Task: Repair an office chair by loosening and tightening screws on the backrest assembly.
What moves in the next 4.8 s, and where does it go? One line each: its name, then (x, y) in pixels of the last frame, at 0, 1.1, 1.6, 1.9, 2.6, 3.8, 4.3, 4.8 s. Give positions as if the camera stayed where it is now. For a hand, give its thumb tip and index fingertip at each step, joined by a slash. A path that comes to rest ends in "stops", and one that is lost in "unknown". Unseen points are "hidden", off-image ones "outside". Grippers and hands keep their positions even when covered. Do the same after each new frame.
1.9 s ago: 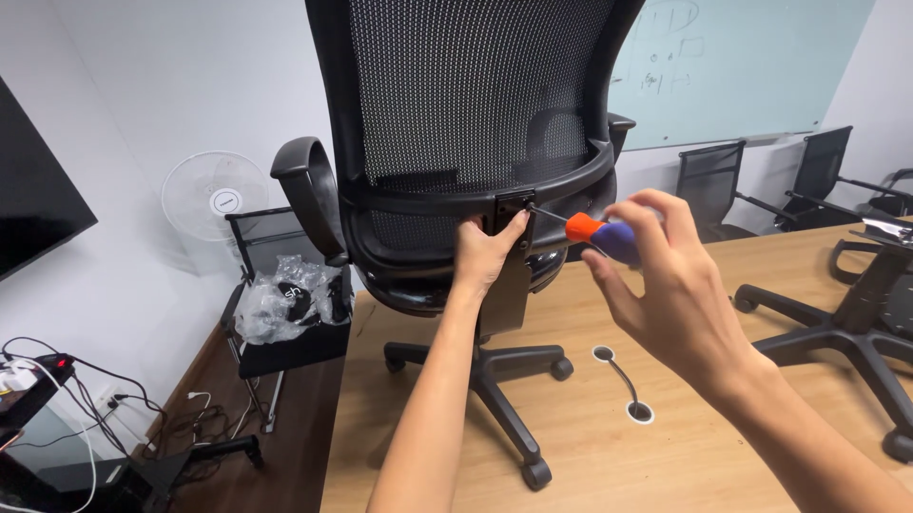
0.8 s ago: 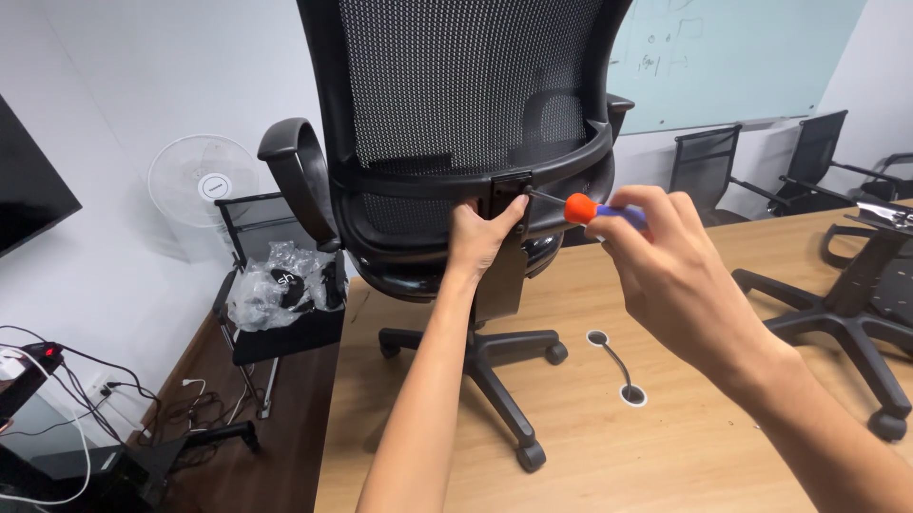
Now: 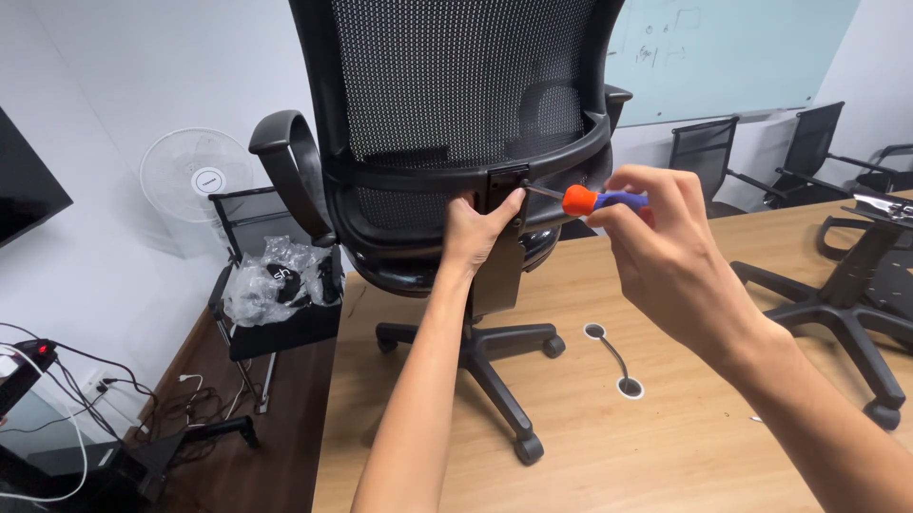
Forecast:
right hand: (613, 229)/(597, 214) (632, 216)/(652, 201) (603, 224)/(629, 177) (619, 239)/(610, 220) (607, 250)/(598, 231) (602, 237)/(631, 198) (597, 233)/(631, 179) (613, 241)/(636, 205)

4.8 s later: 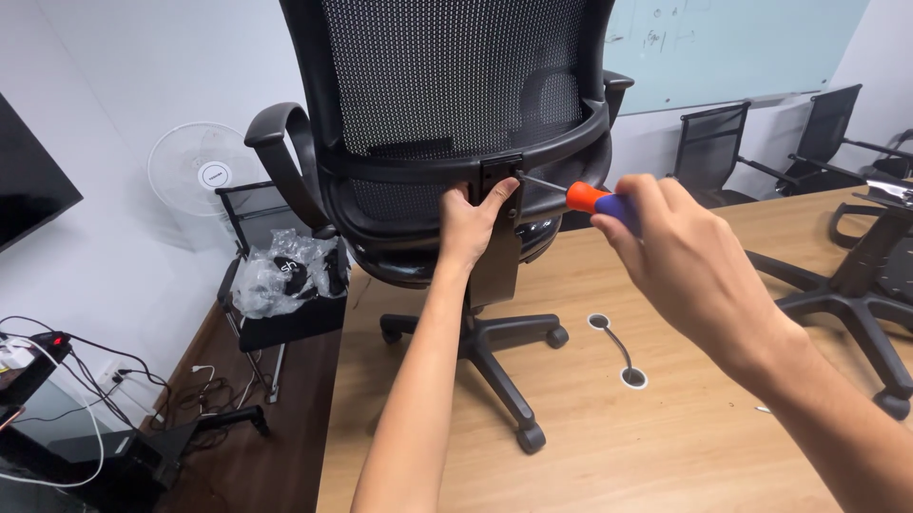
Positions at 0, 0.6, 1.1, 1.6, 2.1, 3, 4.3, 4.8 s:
left hand: (514, 180)/(504, 178) (504, 196)/(467, 197) (524, 184)/(521, 167) (526, 181)/(517, 167) (532, 180)/(518, 170) (531, 177)/(521, 166) (534, 174)/(515, 169) (532, 179)/(528, 152)
right hand: (608, 230)/(631, 192) (623, 220)/(603, 199) (619, 223)/(612, 207) (609, 237)/(629, 202) (602, 245)/(586, 224) (601, 224)/(612, 189) (628, 238)/(613, 224) (604, 219)/(621, 192)

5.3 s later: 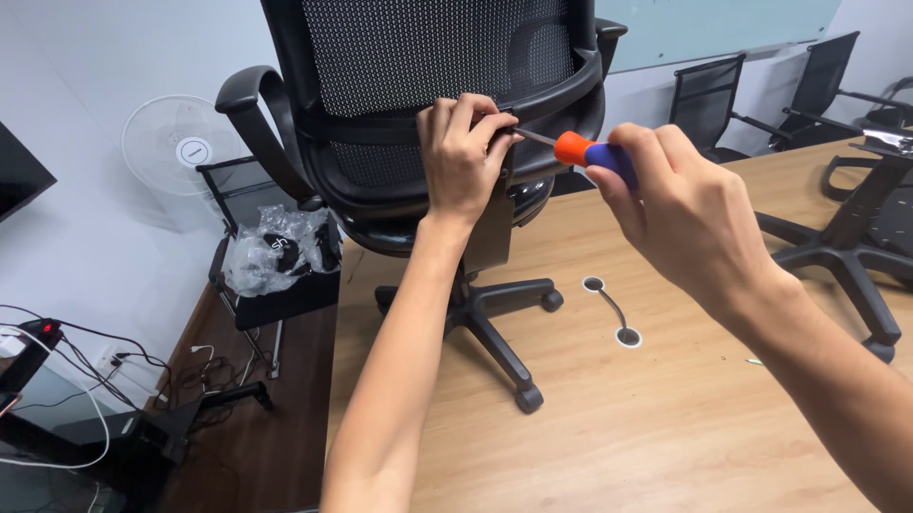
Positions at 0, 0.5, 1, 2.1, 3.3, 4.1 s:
orange and blue screwdriver: (576, 150) (576, 160) (494, 246) outside (563, 269) (561, 235)
small dark screw: (512, 128) (494, 133) (421, 243) outside hidden hidden
left hand: (519, 135)/(510, 121) (508, 132)/(488, 127) (423, 249)/(414, 235) outside (476, 210)/(482, 195) (487, 198)/(482, 158)
right hand: (597, 185)/(620, 133) (602, 206)/(605, 179) (527, 265)/(524, 231) outside/(453, 500) (584, 293)/(581, 271) (579, 262)/(588, 231)

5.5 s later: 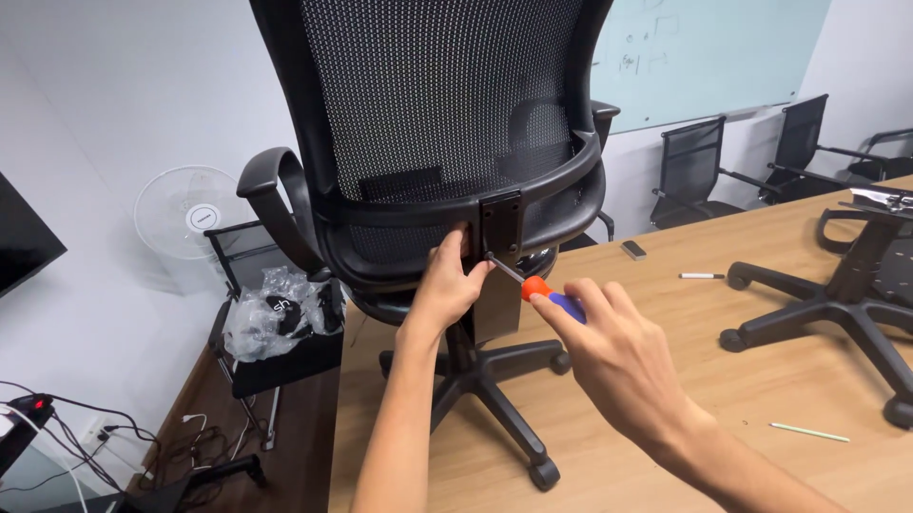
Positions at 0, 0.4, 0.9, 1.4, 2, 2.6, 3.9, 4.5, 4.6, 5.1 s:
orange and blue screwdriver: (539, 292) (528, 286) (519, 284) (520, 279) (521, 273) (523, 276) (510, 281) (502, 284) (499, 279) (506, 283)
small dark screw: (489, 256) (482, 253) (479, 257) (476, 256) stops
left hand: (490, 260)/(481, 227) (482, 257)/(470, 215) (482, 259)/(468, 217) (480, 258)/(466, 214) (482, 259)/(466, 214) (480, 256)/(462, 213) stops
right hand: (572, 336)/(541, 291) (540, 319)/(550, 285) (542, 324)/(530, 298) (546, 309)/(532, 289) (551, 307)/(539, 276) (556, 313)/(533, 293) (544, 333)/(512, 311) (537, 335)/(505, 307) (516, 327)/(504, 290) (529, 319)/(528, 287)

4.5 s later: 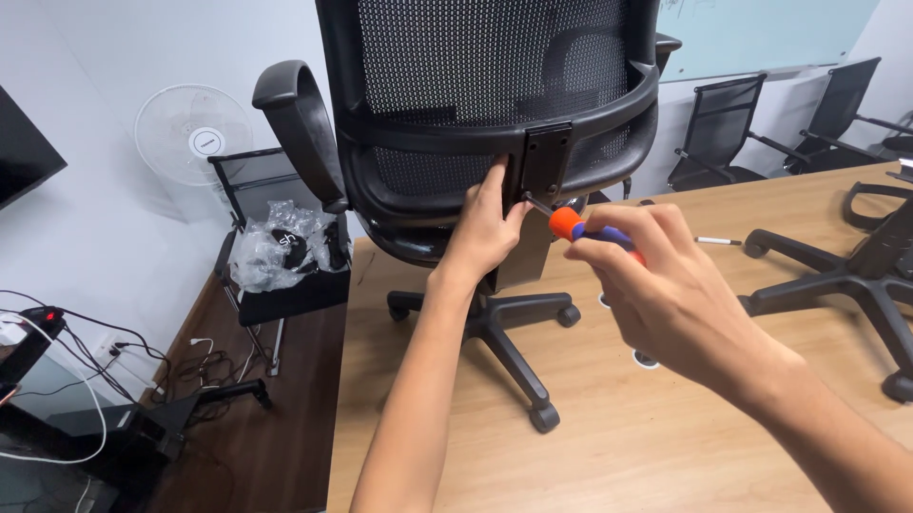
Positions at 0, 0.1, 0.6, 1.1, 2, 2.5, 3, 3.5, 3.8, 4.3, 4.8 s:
orange and blue screwdriver: (569, 225) (570, 218) (574, 224) (578, 223) (580, 218) (576, 226) (579, 218) (586, 216) (577, 219) (579, 225) (585, 218)
right hand: (602, 283)/(574, 250) (581, 272)/(577, 231) (594, 265)/(602, 229) (588, 252)/(618, 207) (596, 243)/(611, 213) (572, 279)/(589, 208) (599, 251)/(591, 227) (600, 243)/(613, 215) (586, 275)/(576, 234) (618, 285)/(586, 249) (600, 262)/(607, 228)

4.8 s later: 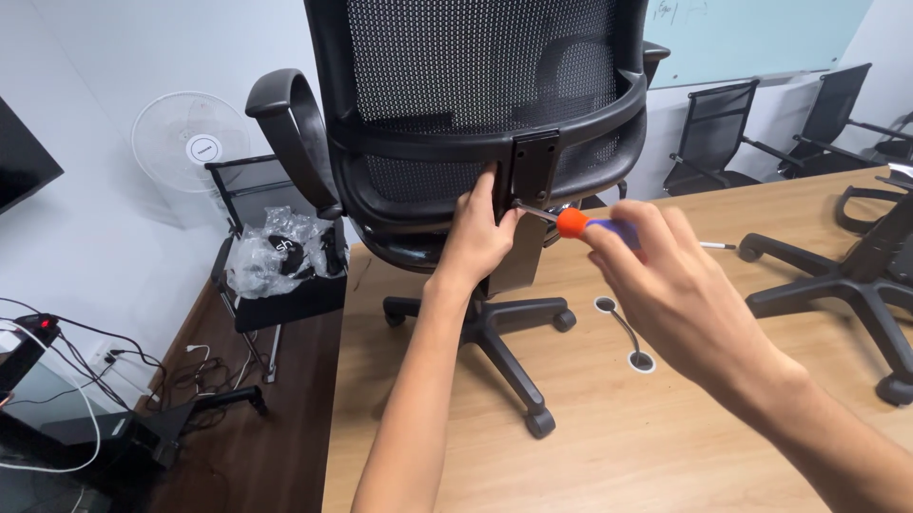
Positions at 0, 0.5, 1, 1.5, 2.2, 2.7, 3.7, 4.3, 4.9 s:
orange and blue screwdriver: (576, 224) (580, 226) (560, 227) (557, 234) (563, 226) (569, 227) (569, 221) (573, 228) (557, 229)
left hand: (521, 205)/(501, 150) (522, 204)/(505, 153) (519, 203)/(499, 151) (518, 203)/(497, 149) (514, 206)/(494, 153) (505, 207)/(495, 146) stops
right hand: (592, 267)/(599, 233) (599, 249)/(622, 225) (555, 291)/(569, 231) (576, 285)/(569, 255) (602, 286)/(579, 238) (597, 272)/(585, 229) (577, 248)/(599, 203) (572, 280)/(582, 229) (580, 270)/(563, 247)

